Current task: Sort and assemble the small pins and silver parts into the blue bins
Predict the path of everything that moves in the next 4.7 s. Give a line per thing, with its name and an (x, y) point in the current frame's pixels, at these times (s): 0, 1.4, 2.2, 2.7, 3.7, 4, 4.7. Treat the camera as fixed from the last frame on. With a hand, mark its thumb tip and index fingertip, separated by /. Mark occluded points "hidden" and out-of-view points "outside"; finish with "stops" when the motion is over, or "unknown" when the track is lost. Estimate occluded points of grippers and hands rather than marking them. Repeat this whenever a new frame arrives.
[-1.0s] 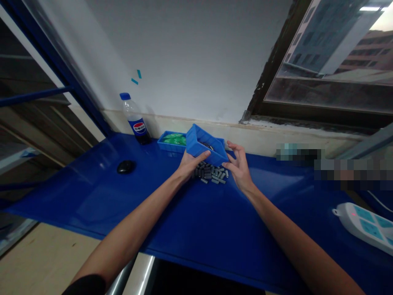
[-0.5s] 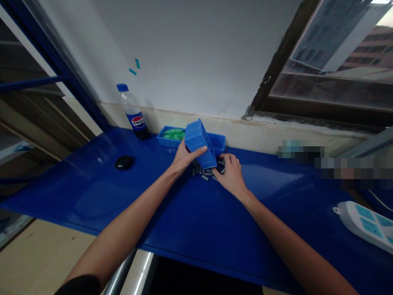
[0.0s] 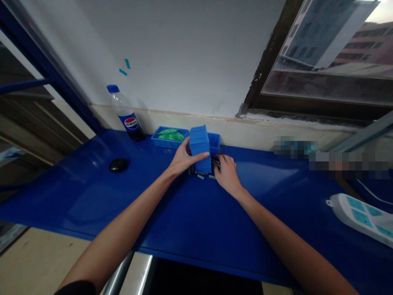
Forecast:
blue plastic bin: (200, 149) (231, 125) (237, 145) stops
blue plastic bin: (211, 143) (211, 143) (211, 143) (211, 143) (209, 139) (207, 135) (204, 141)
left hand: (209, 154)/(201, 138) (218, 137)/(212, 123) (214, 156)/(213, 145) (205, 154)/(214, 146) (203, 146)/(214, 141) (204, 138)/(212, 135) (202, 146)/(213, 142)
right hand: (216, 163)/(213, 158) (236, 139)/(235, 138) (237, 154)/(234, 153) (236, 154)/(232, 147) (237, 152)/(233, 147) (223, 158)/(214, 155) (201, 161)/(202, 160)

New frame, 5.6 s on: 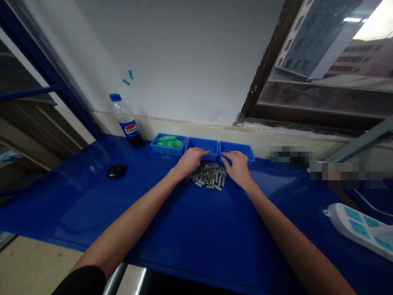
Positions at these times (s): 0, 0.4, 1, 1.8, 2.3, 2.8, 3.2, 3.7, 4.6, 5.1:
blue plastic bin: (168, 145) (168, 145) (167, 145) (179, 148) (208, 148) (211, 164) (195, 151) (159, 133) (167, 146) (166, 145)
bunch of green plastic packets: (169, 142) (169, 142) (166, 142) (183, 145) (194, 155) (202, 162) (208, 167) stops
left hand: (200, 156)/(210, 152) (202, 156)/(209, 151) (172, 163)/(174, 166) (185, 156)/(185, 142) (208, 168)/(203, 131) (210, 178)/(215, 149) (196, 159)/(194, 133) (161, 136)/(138, 119) (177, 154)/(179, 147) (189, 151)/(189, 147)
right hand: (223, 158)/(221, 155) (221, 157)/(219, 151) (176, 153)/(176, 151) (192, 143)/(194, 136) (221, 151)/(210, 152) (226, 169)/(223, 167) (222, 161)/(217, 157) (171, 149)/(174, 150) (215, 145)/(215, 143) (216, 144)/(214, 148)

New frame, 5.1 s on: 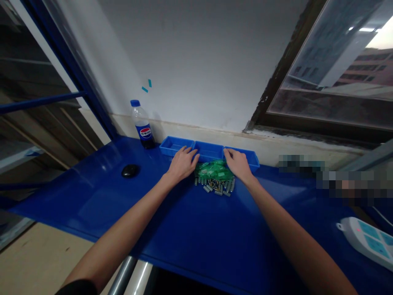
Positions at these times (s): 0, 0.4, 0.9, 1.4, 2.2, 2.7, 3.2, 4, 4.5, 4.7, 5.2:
small green plastic packet: hidden hidden hidden hidden (220, 164) (221, 152) (215, 156) (176, 148) stops
small green plastic packet: hidden hidden hidden hidden hidden hidden hidden hidden (219, 164) (220, 156) (214, 161)
left hand: (199, 155)/(199, 151) (206, 158)/(206, 163) (206, 162)/(207, 164) (207, 163)/(211, 161) (207, 166)/(213, 163) (210, 163)/(212, 160) (212, 161)/(207, 168) (197, 148)/(202, 157) (206, 157)/(208, 164) (207, 158)/(208, 160) (212, 165)/(208, 172)
right hand: (225, 150)/(222, 154) (236, 164)/(246, 177) (232, 172)/(240, 186) (233, 172)/(239, 185) (226, 162)/(218, 159) (228, 150)/(222, 150) (221, 152)/(221, 147) (225, 163)/(217, 160) (226, 161)/(219, 159) (226, 155)/(220, 153) (219, 155)/(219, 148)

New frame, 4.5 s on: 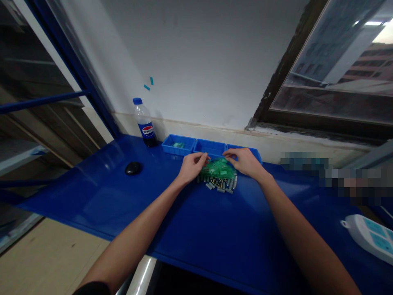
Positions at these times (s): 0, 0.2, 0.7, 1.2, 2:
small green plastic packet: (222, 161) (222, 153) (217, 158) (206, 152) (183, 147)
small green plastic packet: hidden hidden hidden (220, 166) (220, 149)
left hand: (208, 154)/(210, 161) (210, 155)/(210, 157) (214, 162)/(211, 169) (202, 154)/(198, 163) (209, 154)/(210, 153)
right hand: (228, 158)/(221, 157) (228, 152)/(223, 150) (221, 152)/(221, 145) (228, 168)/(219, 162) (225, 148)/(225, 140)

